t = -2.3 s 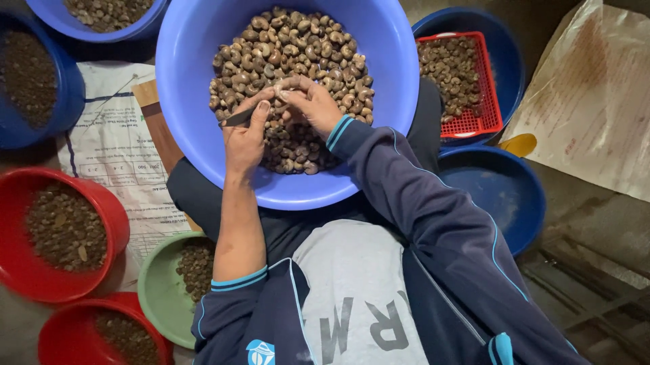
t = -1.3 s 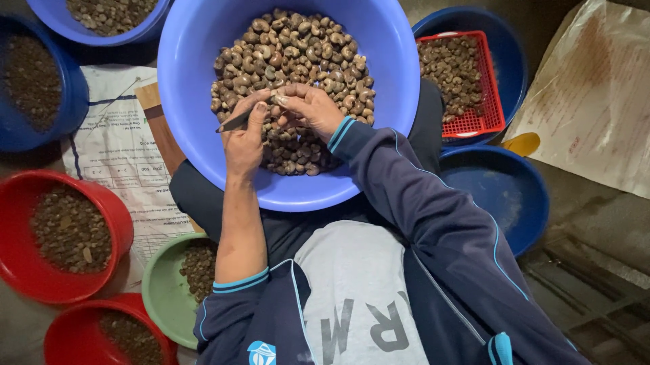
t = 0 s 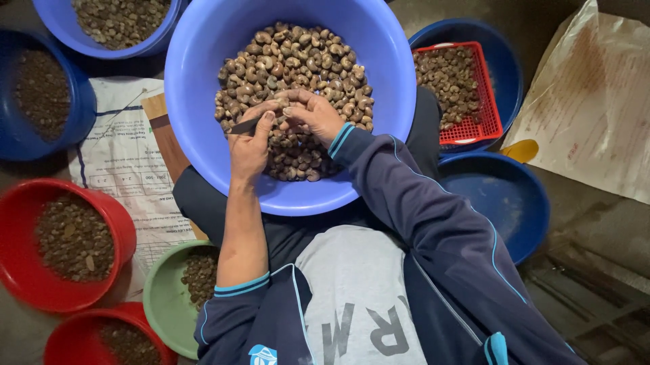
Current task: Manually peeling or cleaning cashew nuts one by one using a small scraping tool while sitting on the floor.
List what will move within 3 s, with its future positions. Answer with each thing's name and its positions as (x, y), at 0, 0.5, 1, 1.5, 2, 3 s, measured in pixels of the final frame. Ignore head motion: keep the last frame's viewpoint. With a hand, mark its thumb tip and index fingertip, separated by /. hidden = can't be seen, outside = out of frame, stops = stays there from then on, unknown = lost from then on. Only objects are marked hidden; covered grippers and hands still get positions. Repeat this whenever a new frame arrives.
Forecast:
small black scraping knife: (245, 126) (244, 130) (241, 136) (234, 139) (244, 142) (260, 144)
cashew nut: (282, 104) (420, 105) hidden hidden hidden hidden
left hand: (271, 112)/(277, 105) (267, 117)/(271, 110) (263, 126)/(269, 119) (256, 129)/(262, 121) (268, 131)/(276, 124) (283, 129)/(289, 120)
right hand: (286, 108)/(279, 94) (413, 118)/(423, 99) (456, 176)/(465, 167) (294, 138)/(294, 129) (290, 153)/(288, 145) (350, 119)/(352, 106)

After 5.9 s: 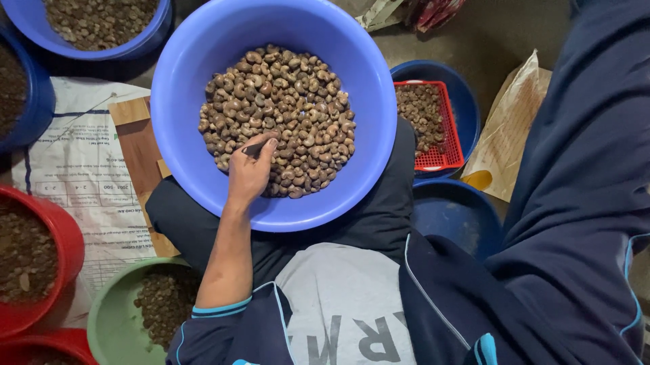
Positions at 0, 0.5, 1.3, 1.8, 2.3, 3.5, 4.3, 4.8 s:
small black scraping knife: (255, 149) (256, 152) (253, 149) (251, 146) (244, 143) (232, 146) (242, 147) (246, 150)
left hand: (271, 140)/(276, 135) (271, 143)/(277, 138) (271, 142)/(274, 130) (265, 132)/(269, 125) (258, 131)/(261, 124) (255, 131)/(260, 122) (270, 134)/(273, 128) (269, 135)/(273, 128)

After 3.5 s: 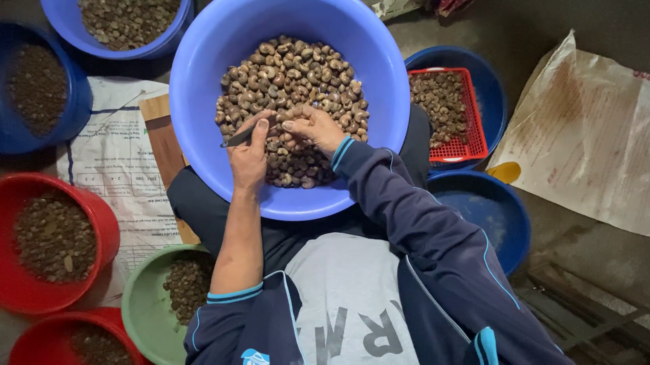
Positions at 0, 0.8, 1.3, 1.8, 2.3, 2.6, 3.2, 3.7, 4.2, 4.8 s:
small black scraping knife: (241, 137) (251, 138) (255, 141) (249, 138) (250, 139) (250, 139) (255, 133) (243, 126) (232, 127) (226, 117)
left hand: (264, 122)/(269, 112) (278, 125)/(282, 118) (277, 126)/(282, 119) (267, 123)/(273, 113) (275, 125)/(279, 118) (272, 124)/(277, 117) (274, 121)/(279, 116) (262, 116)/(265, 110) (241, 113)/(250, 126) (240, 109)/(240, 96)
right hand: (287, 124)/(288, 116) (287, 130)/(280, 111) (286, 131)/(280, 113) (289, 123)/(282, 113) (287, 126)/(283, 113) (288, 125)/(284, 113) (449, 144)/(453, 138) (468, 175)/(471, 169) (302, 122)/(292, 110) (279, 132)/(272, 123)

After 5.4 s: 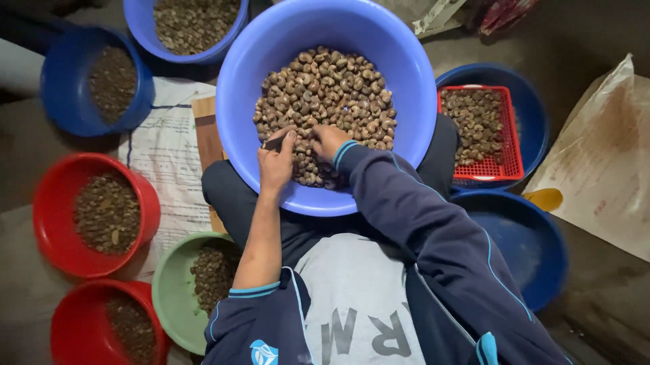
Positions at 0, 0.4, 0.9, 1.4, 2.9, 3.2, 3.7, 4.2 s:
small black scraping knife: (275, 143) (294, 134) (294, 134) (295, 136) (291, 134) (283, 132) (288, 134) (279, 131)
left hand: (293, 133)/(296, 129) (312, 126)/(316, 121) (310, 127)/(314, 122) (314, 128)/(318, 124) (311, 124)/(315, 119) (302, 123)/(306, 119) (306, 122)/(310, 120) (292, 123)/(292, 115)
right hand: (315, 140)/(314, 131) (325, 120)/(320, 117) (324, 130)/(323, 119) (320, 131)/(319, 118) (326, 125)/(322, 121) (408, 128)/(410, 120) (497, 200)/(496, 202) (348, 130)/(338, 119)

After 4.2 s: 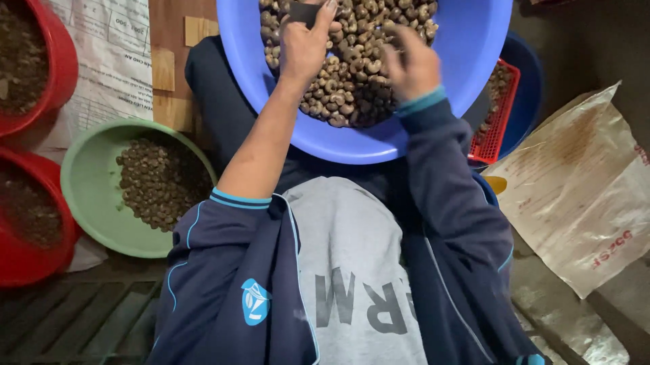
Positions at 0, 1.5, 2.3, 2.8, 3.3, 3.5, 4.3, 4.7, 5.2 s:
small black scraping knife: (304, 12) (318, 19) (330, 17) (330, 21) (326, 20) (324, 18) (323, 19) (325, 22) (334, 27)
left hand: (328, 8)/outside (350, 17)/(358, 7) (360, 17)/(367, 6) (362, 23)/(371, 14) (360, 22)/(366, 8) (358, 19)/(364, 4) (358, 19)/(363, 6) (359, 22)/(365, 12) (360, 28)/(367, 19)
right hand: (391, 50)/(388, 28) (363, 33)/(366, 23) (366, 33)/(363, 11) (363, 36)/(360, 17) (371, 30)/(362, 16) (370, 29)/(362, 18) (368, 34)/(368, 18) (367, 34)/(368, 16) (374, 30)/(364, 28)

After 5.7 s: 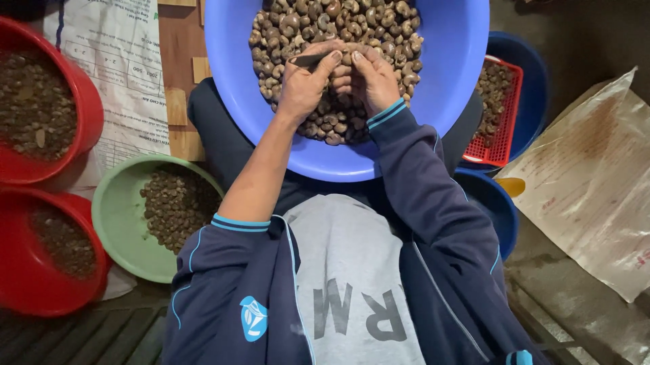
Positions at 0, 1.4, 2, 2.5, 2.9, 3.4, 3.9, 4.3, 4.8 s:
left hand: (337, 58)/(342, 49) (326, 61)/(336, 74) (331, 56)/(335, 59) (331, 54)/(336, 42) (344, 59)/(350, 51) (342, 59)/(349, 51) (341, 57)/(348, 48) (338, 61)/(345, 50) (339, 67)/(347, 58)
right hand: (358, 56)/(347, 50) (468, 206)/(474, 206) (417, 76)/(424, 63) (357, 70)/(357, 51) (355, 58)/(359, 47) (357, 59)/(357, 41) (357, 63)/(356, 43) (353, 72)/(352, 46) (345, 77)/(349, 50)

